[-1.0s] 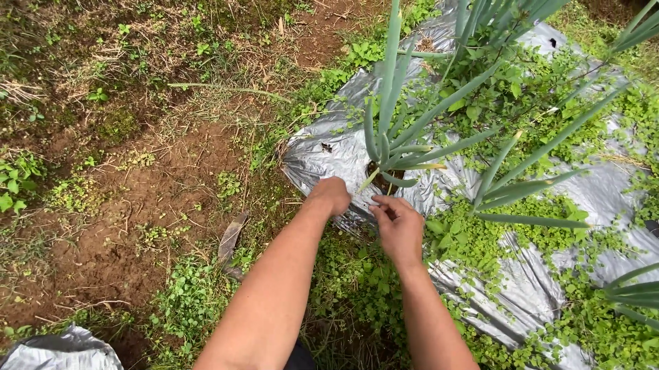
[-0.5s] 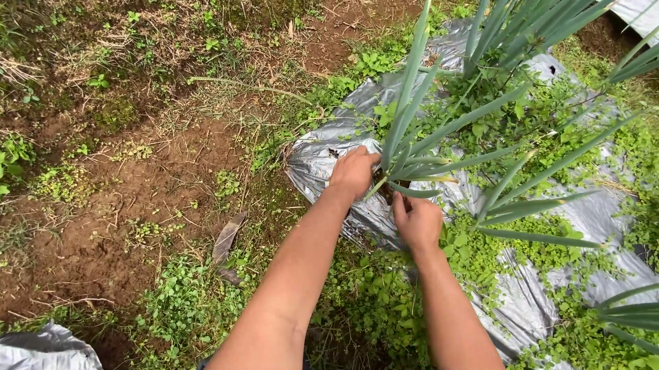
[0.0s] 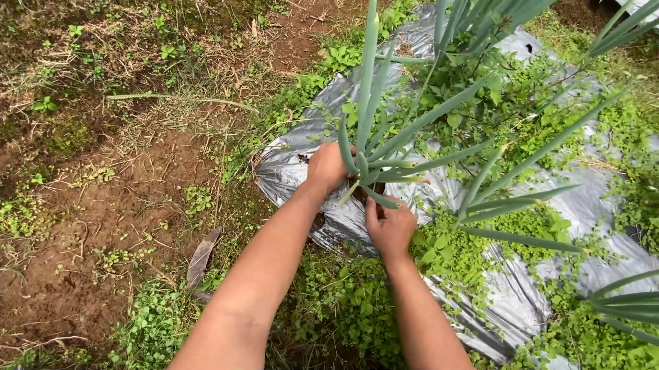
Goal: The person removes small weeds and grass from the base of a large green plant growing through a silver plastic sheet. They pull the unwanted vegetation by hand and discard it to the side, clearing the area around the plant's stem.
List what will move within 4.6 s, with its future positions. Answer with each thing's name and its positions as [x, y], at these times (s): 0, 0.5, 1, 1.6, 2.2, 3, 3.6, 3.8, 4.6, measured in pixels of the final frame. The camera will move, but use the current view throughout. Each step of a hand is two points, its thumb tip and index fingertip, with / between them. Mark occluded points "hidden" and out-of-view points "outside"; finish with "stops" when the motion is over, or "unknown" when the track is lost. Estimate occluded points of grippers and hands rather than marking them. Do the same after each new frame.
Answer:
small green weed sprig: hidden hidden hidden [337, 157] [334, 161] [323, 234] hidden hidden hidden
left hand: [356, 160]/[357, 171] [360, 153]/[355, 169] [358, 159]/[355, 163] [343, 160]/[344, 162] [339, 166]/[336, 168] [316, 250]/[327, 246] [315, 242]/[324, 240] [334, 256]/[339, 237] [331, 263]/[339, 260]
right hand: [371, 198]/[370, 219] [370, 201]/[369, 203] [345, 208]/[344, 223] [343, 206]/[340, 207] [343, 207]/[341, 209] [344, 227]/[320, 221] [384, 235]/[384, 226] [357, 240]/[365, 219] [346, 312]/[333, 288]

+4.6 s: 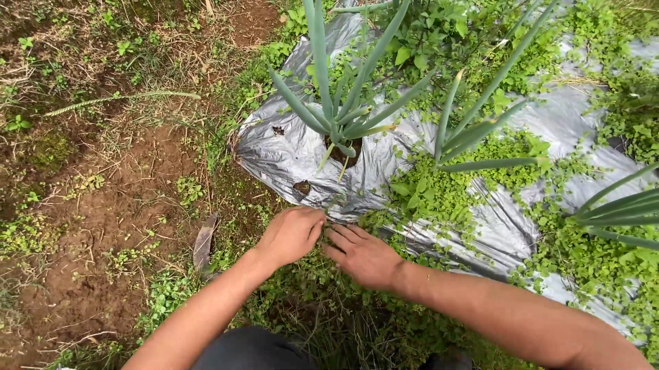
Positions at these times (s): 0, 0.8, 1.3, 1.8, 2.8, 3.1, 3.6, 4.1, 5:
left hand: [317, 225]/[326, 222] [374, 215]/[365, 222] [362, 225]/[362, 224] [356, 222]/[358, 220] [363, 219]/[358, 220] [367, 188]/[367, 188] [375, 188]/[379, 184] stops
right hand: [341, 269]/[325, 249] [375, 233]/[372, 228] [383, 237]/[374, 230] [375, 236]/[373, 229] [384, 302]/[380, 304] [384, 220]/[379, 212] [393, 211]/[390, 207] [389, 148]/[383, 133] [406, 203]/[396, 201]

